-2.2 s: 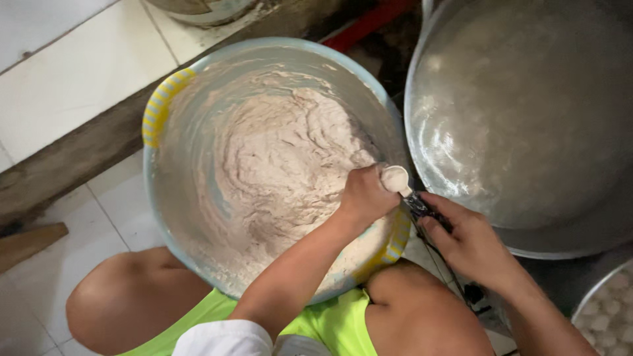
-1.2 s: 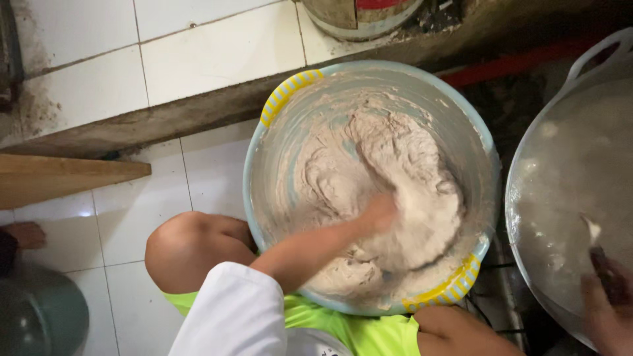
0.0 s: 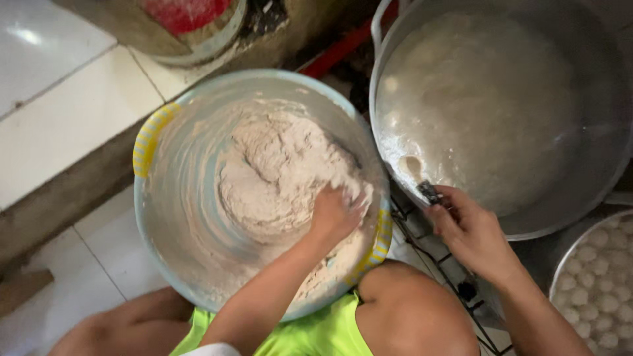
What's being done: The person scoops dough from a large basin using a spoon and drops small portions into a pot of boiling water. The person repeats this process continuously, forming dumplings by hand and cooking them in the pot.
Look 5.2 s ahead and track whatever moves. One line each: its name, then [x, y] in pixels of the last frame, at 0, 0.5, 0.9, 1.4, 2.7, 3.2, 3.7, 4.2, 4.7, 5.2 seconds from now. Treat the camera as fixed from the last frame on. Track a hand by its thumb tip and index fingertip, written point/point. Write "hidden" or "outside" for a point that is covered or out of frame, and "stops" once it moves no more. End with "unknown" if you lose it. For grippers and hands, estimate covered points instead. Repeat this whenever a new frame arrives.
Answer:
white scoop spoon with black handle: [426, 189] [386, 213] [417, 188] [461, 152] [462, 159] [395, 201] [414, 189] [470, 157] [396, 210] [449, 187]
left hand: [362, 204]/[364, 195] [369, 206]/[363, 196] [340, 185]/[313, 173] [365, 196]/[348, 187] [359, 195]/[348, 192] [373, 191]/[363, 182] [332, 178]/[302, 160] [362, 200]/[356, 188] [378, 201]/[365, 193] [363, 192]/[347, 187]
right hand: [437, 210]/[436, 192] [403, 232]/[396, 208] [431, 200]/[420, 189] [465, 175]/[474, 157] [465, 176]/[471, 155] [406, 221]/[400, 197] [428, 202]/[417, 188] [473, 177]/[488, 160] [412, 230]/[409, 208] [455, 207]/[455, 179]

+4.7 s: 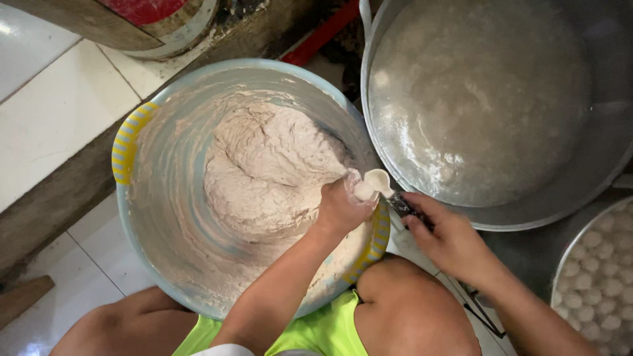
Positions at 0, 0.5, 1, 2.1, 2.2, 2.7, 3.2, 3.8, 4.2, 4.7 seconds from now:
white scoop spoon with black handle: [397, 202] [452, 174] [399, 203] [470, 100] [466, 109] [382, 196] [431, 147] [388, 180] [403, 118] [391, 174]
left hand: [377, 193]/[364, 185] [361, 183]/[345, 179] [378, 191]/[365, 187] [360, 179]/[356, 172] [358, 177]/[354, 173] [369, 183]/[362, 175] [361, 168]/[351, 171] [364, 179]/[356, 174] [363, 177]/[349, 177] [371, 164]/[360, 161]
right hand: [413, 222]/[410, 199] [458, 196]/[457, 165] [413, 222]/[409, 196] [465, 125]/[475, 107] [465, 136]/[470, 120] [398, 213]/[389, 192] [437, 165]/[436, 143] [408, 193]/[394, 173] [412, 138]/[412, 114] [409, 190]/[401, 171]

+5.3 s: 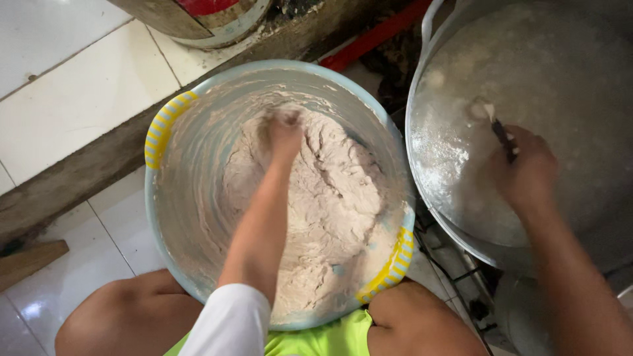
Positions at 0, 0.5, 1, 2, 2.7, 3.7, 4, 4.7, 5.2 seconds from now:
white scoop spoon with black handle: [498, 130] [547, 141] [528, 191] [417, 243] [434, 235] [487, 217] [466, 223] [403, 240] [438, 238]
left hand: [304, 113]/[293, 115] [348, 164]/[341, 166] [260, 249]/[261, 241] [394, 222]/[387, 211] [401, 218]/[389, 209] [363, 223]/[343, 206] [352, 221]/[333, 200] [322, 191]/[296, 178] [395, 216]/[391, 210]
right hand: [499, 150]/[505, 128] [543, 161]/[549, 160] [523, 218]/[535, 192] [432, 261]/[424, 237] [455, 258]/[449, 228] [488, 278]/[493, 212] outside/[309, 334] [432, 305]/[417, 250] [457, 256]/[451, 236]

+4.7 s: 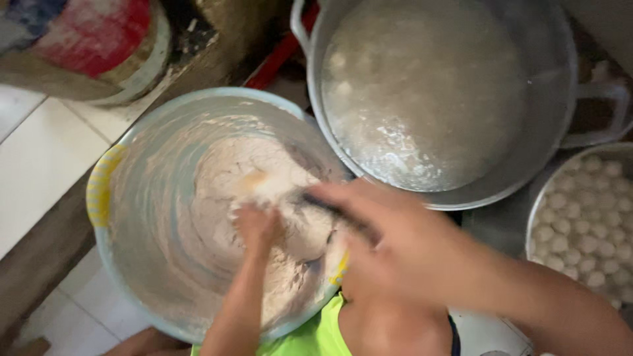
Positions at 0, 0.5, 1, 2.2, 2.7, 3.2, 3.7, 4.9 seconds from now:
white scoop spoon with black handle: [309, 198] [385, 202] [362, 216] [366, 207] [433, 128] [357, 195] [390, 119] [365, 176]
mass of pale pink dough: [262, 203] [251, 198] [251, 198] [251, 198] [250, 197] [248, 194] [259, 199] [245, 194]
left hand: [282, 199]/[256, 195] [344, 197]/[339, 192] [347, 212]/[335, 197] [348, 199]/[336, 192] [335, 187]/[330, 187] [342, 190]/[336, 182] [300, 164]/[273, 160] [341, 180]/[328, 174]
right hand: [350, 243]/[320, 202] [403, 212]/[396, 197] [383, 224]/[368, 209] [386, 217]/[376, 205] [436, 146]/[444, 130] [374, 208]/[366, 195] [397, 132]/[390, 123] [383, 184]/[371, 174]

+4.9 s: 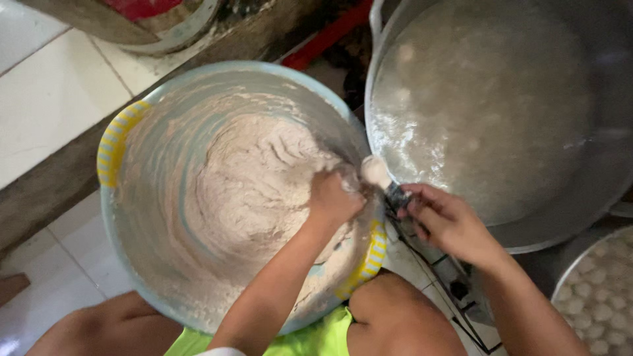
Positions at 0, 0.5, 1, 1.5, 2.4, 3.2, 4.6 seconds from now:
white scoop spoon with black handle: [394, 192] [417, 179] [394, 186] [437, 155] [411, 125] [392, 194] [408, 171]
left hand: [365, 188]/[353, 179] [363, 180]/[353, 182] [363, 187]/[350, 178] [359, 186]/[351, 181] [295, 183]/[270, 177] [366, 182]/[357, 176] [359, 187]/[341, 178]
right hand: [413, 206]/[400, 190] [434, 196]/[426, 175] [414, 202]/[402, 182] [442, 180]/[438, 160] [417, 144]/[412, 121] [409, 216]/[405, 195] [419, 193]/[410, 171]

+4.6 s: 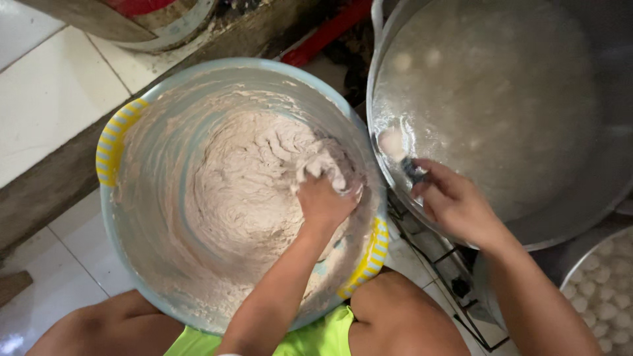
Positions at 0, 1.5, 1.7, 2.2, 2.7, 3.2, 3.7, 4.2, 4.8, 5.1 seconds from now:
white scoop spoon with black handle: [409, 168] [440, 121] [450, 113] [389, 196] [428, 153] [389, 203] [428, 152] [388, 203] [438, 123] [444, 102]
left hand: [360, 185]/[342, 176] [299, 190]/[284, 183] [356, 188]/[350, 181] [368, 183]/[358, 176] [356, 182]/[341, 174] [371, 190]/[361, 181] [358, 188]/[345, 179] [370, 190]/[361, 181] [325, 145]/[301, 135] [357, 183]/[341, 168]
right hand: [420, 191]/[412, 169] [444, 142]/[457, 122] [452, 137]/[467, 118] [403, 218]/[399, 194] [436, 175]/[436, 148] [401, 222]/[399, 195] [434, 177]/[433, 149] [401, 224]/[399, 196] [439, 144]/[437, 120] [447, 126]/[459, 106]

